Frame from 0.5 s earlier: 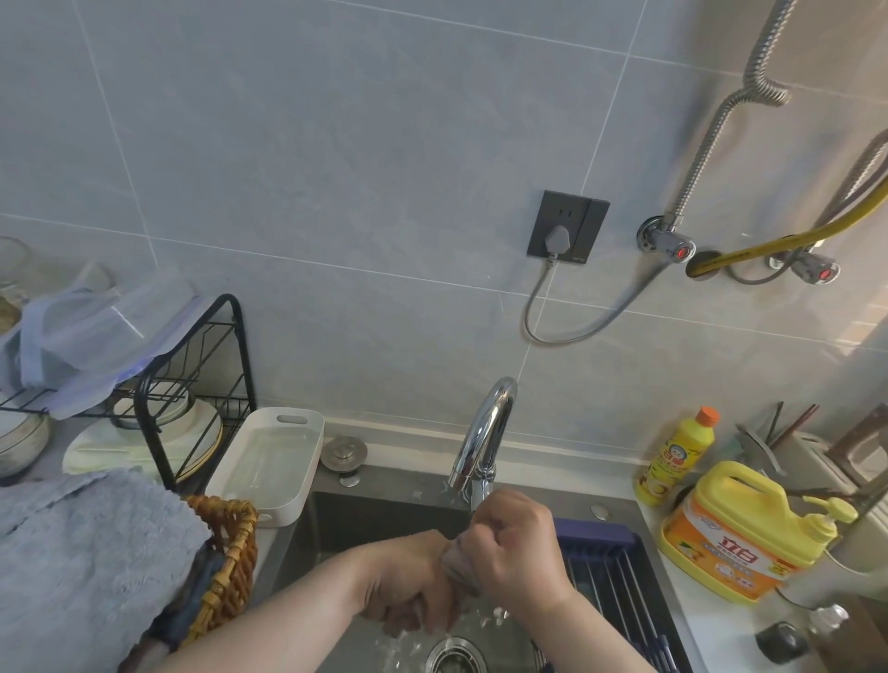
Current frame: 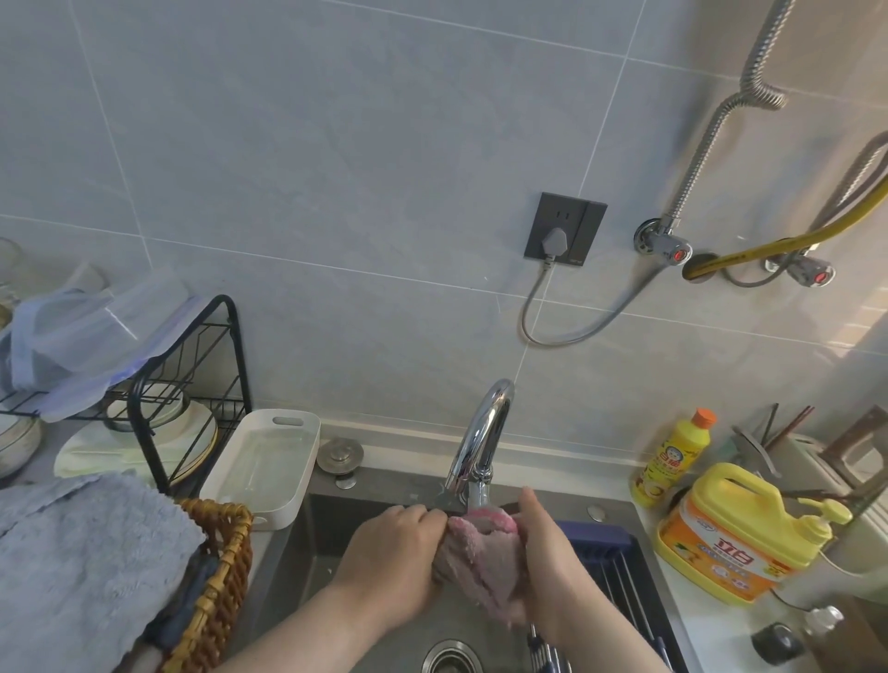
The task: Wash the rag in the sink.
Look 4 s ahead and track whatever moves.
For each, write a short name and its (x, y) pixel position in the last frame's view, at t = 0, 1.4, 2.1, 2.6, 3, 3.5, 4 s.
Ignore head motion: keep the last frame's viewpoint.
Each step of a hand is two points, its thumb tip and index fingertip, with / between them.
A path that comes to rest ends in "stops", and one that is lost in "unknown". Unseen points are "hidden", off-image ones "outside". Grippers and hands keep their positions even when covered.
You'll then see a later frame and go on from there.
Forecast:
pink and white rag: (486, 559) (442, 567) (477, 575) (558, 623) outside outside (634, 664)
left hand: (430, 581)/(435, 551) (436, 631)/(441, 622) (481, 590)/(471, 541) (539, 563)/(531, 525) (687, 557)/(653, 494) (582, 518)/(622, 570) (599, 573)/(612, 509)
right hand: (515, 485)/(463, 523) (455, 517)/(455, 520) (494, 543)/(496, 511) (584, 557)/(608, 548) outside/(587, 591) (739, 553)/(665, 569) (703, 619)/(676, 587)

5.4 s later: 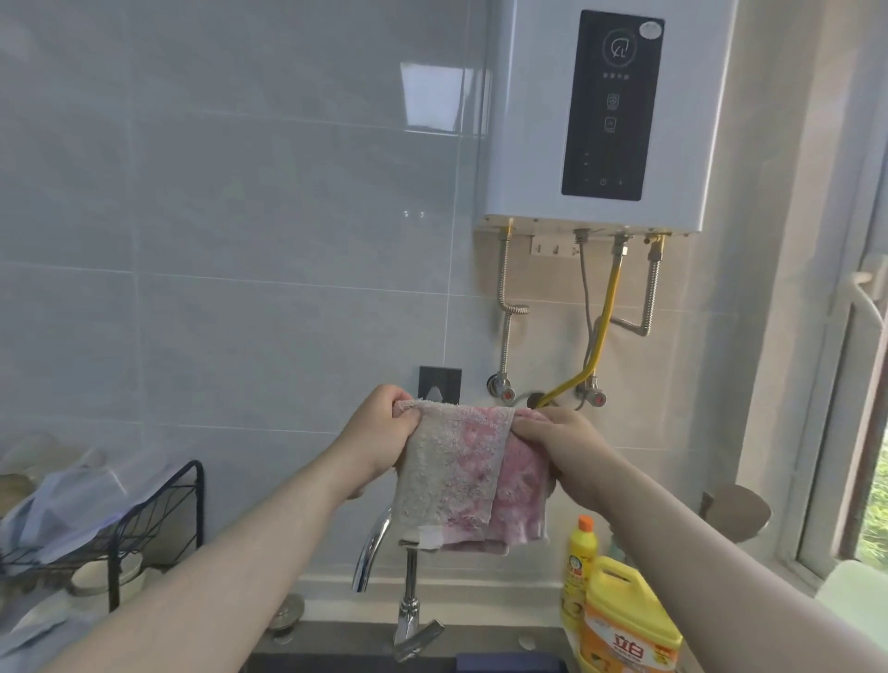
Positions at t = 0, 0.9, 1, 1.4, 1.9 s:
pink and white rag: (472, 475) outside outside outside outside
left hand: (414, 406)/(417, 409) outside/(530, 658) outside outside outside
right hand: (509, 423)/(508, 430) outside/(580, 646) outside outside outside

